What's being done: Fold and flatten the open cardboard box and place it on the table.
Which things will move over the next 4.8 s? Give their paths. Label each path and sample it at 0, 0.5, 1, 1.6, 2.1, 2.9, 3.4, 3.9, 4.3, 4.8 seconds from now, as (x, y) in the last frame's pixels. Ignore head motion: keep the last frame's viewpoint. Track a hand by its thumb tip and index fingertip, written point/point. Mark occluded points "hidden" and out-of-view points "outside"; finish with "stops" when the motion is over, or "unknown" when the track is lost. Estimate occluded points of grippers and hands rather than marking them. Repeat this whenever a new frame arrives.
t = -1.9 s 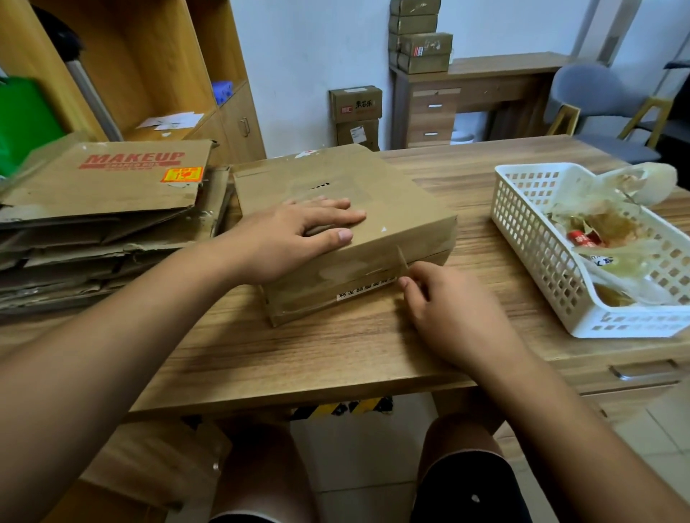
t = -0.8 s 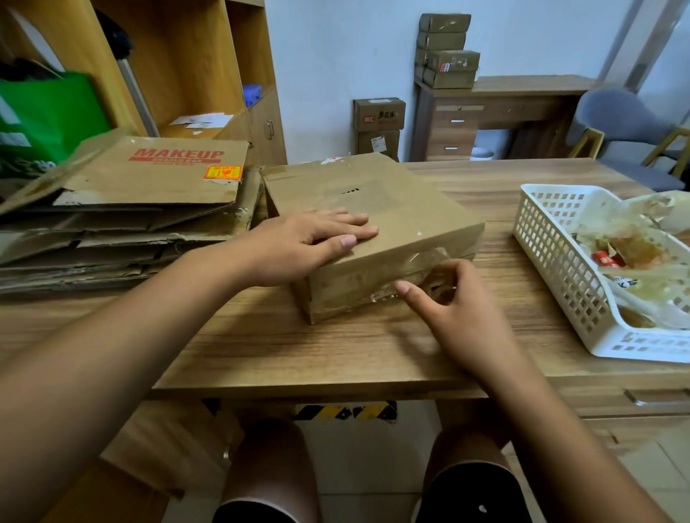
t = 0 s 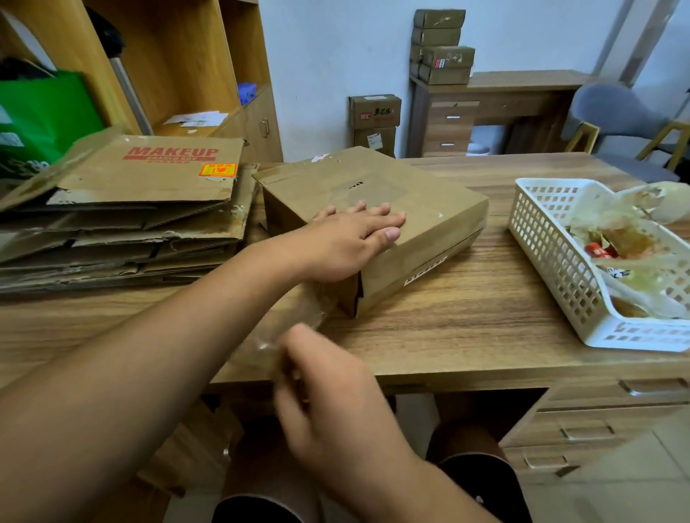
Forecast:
strip of clear packing tape: (286, 326) (417, 292) (418, 303) (390, 296) (563, 156) outside (665, 225) outside outside outside
left hand: (394, 230)/(407, 214) (365, 241)/(384, 228) (416, 255)/(422, 229) (420, 247)/(426, 223) (409, 236)/(405, 234) (405, 234)/(412, 230) (410, 233)/(411, 232) (398, 238)/(402, 238) (394, 240)/(396, 240) (385, 242)/(396, 238)
right hand: (278, 378)/(278, 378) (380, 303)/(413, 273) (413, 311)/(416, 309) (359, 327)/(376, 303) (501, 221)/(509, 208) (608, 233)/(620, 193) (595, 247)/(595, 254) (636, 205)/(628, 196) (673, 188)/(652, 177) (623, 154)/(608, 152)

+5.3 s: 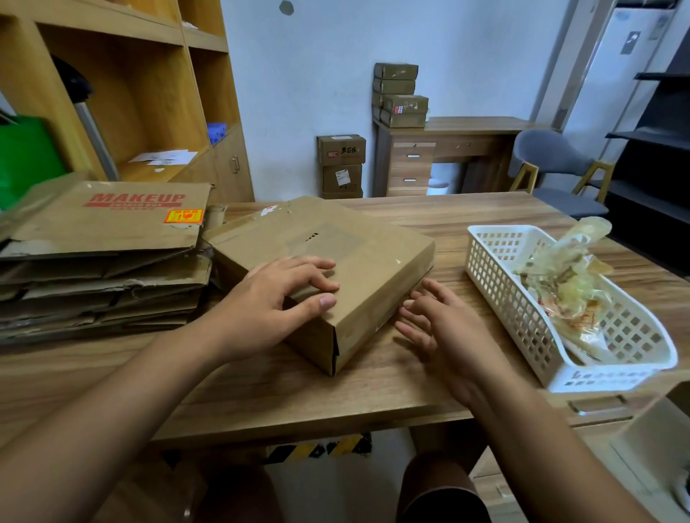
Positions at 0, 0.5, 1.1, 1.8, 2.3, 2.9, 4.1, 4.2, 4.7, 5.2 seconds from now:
plain brown cardboard box: (321, 259) (326, 265) (341, 268) (339, 265) (339, 256) (340, 262) stops
left hand: (333, 300)/(337, 287) (334, 337)/(328, 290) (320, 383)/(324, 291) (319, 316)/(318, 283) (300, 267)/(308, 261) (308, 266)/(317, 266) (297, 275)/(319, 259) (297, 274)/(319, 259) (302, 292)/(335, 268) (302, 293)/(329, 272)
right hand: (409, 303)/(418, 276) (441, 281)/(431, 264) (474, 298)/(460, 269) (473, 296)/(466, 266) (399, 314)/(382, 282) (403, 362)/(387, 332) (410, 283)/(446, 274) (412, 283)/(441, 277) (459, 290)/(443, 274) (463, 287)/(477, 278)

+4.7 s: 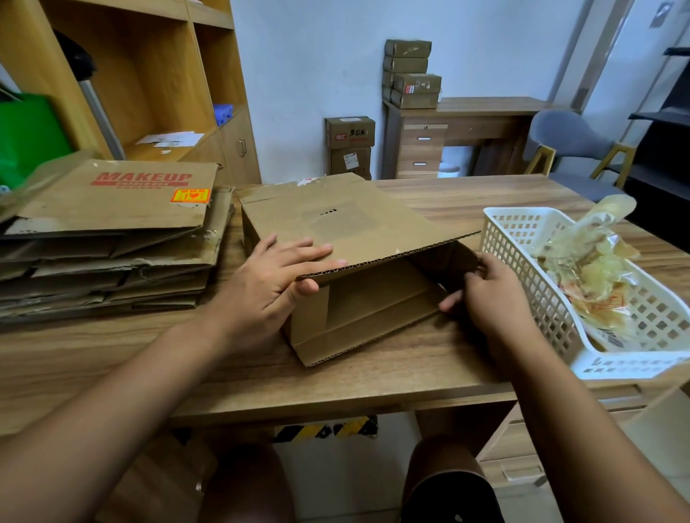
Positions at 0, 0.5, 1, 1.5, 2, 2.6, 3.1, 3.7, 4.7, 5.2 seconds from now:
plain brown cardboard box: (349, 246) (350, 245) (350, 243) (350, 244) (356, 250) (348, 246) (350, 247) (355, 267) (342, 286) (346, 291)
left hand: (312, 272)/(346, 248) (312, 273)/(340, 253) (315, 267)/(347, 250) (318, 266)/(343, 244) (324, 273)/(352, 251) (313, 271)/(347, 260) (322, 292)/(352, 259) (339, 289)/(339, 246) (342, 317)/(319, 260) (326, 317)/(296, 263)
right hand: (474, 274)/(457, 257) (478, 271)/(494, 261) (355, 312)/(347, 286) (334, 328)/(322, 306) (288, 385)/(286, 329) (468, 214)/(442, 206) (404, 227)/(422, 236) (420, 254)/(430, 246) (378, 277)/(387, 254) (393, 267)/(401, 247)

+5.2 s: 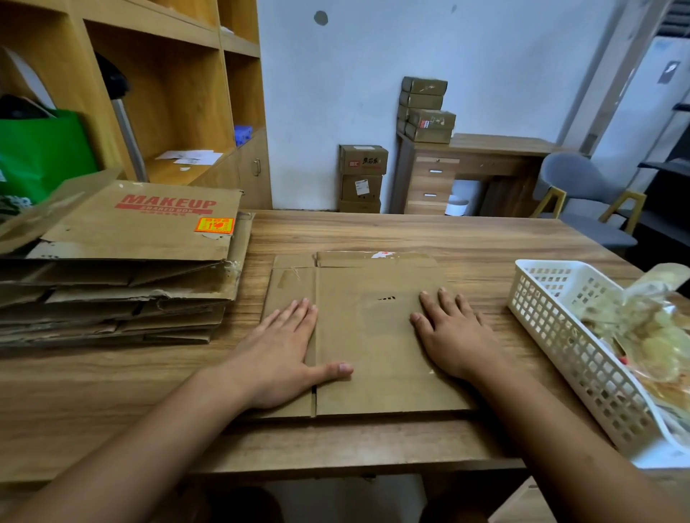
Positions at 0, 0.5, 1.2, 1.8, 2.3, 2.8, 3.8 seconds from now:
plain brown cardboard box: (367, 334) (368, 332) (396, 338) (247, 195) (110, 174) (141, 244) (142, 255)
left hand: (348, 366)/(317, 301) (339, 344)/(318, 299) (296, 328)/(281, 292) (83, 152)/(78, 106) outside (76, 226)/(78, 215) (99, 245)/(93, 223)
right hand: (415, 312)/(423, 290) (414, 310)/(428, 290) (438, 319)/(480, 307) (326, 160)/(345, 146) (178, 146)/(211, 137) (195, 219)/(217, 219) (173, 240)/(196, 231)

